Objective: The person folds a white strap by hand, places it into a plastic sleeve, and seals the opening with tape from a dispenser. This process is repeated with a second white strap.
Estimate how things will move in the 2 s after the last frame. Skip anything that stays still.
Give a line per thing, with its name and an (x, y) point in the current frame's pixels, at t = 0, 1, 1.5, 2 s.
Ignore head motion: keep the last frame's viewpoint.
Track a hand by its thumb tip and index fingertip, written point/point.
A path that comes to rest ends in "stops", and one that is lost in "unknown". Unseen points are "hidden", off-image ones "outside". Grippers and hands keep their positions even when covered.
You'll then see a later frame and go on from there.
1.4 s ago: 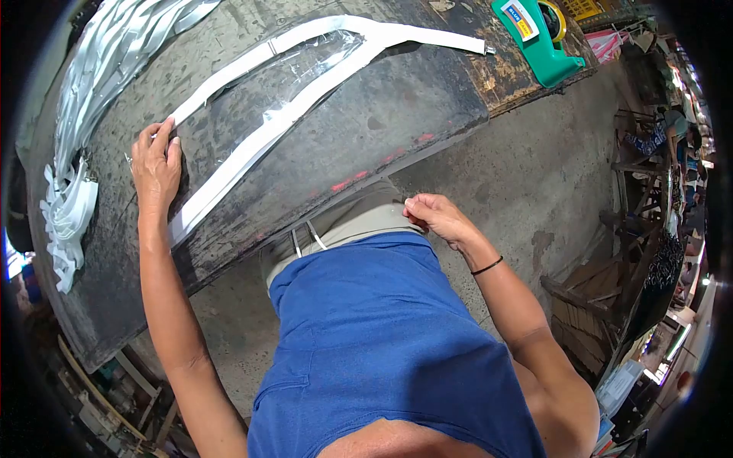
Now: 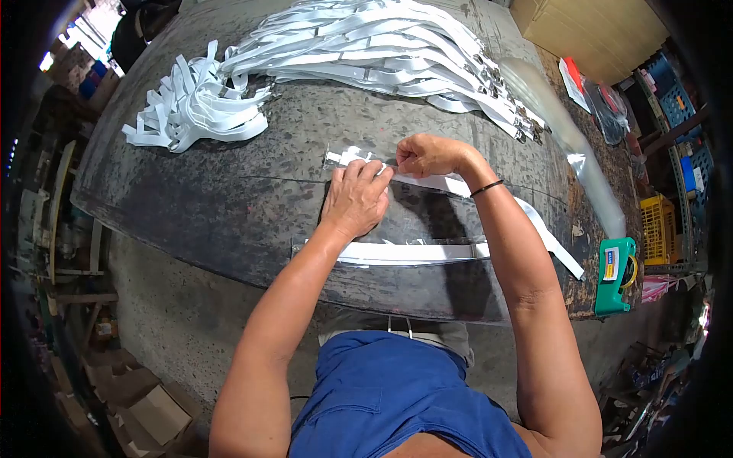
right hand: (402, 171)/(405, 170) (392, 176)/(402, 167) (407, 173)/(415, 134) (387, 203)/(403, 152)

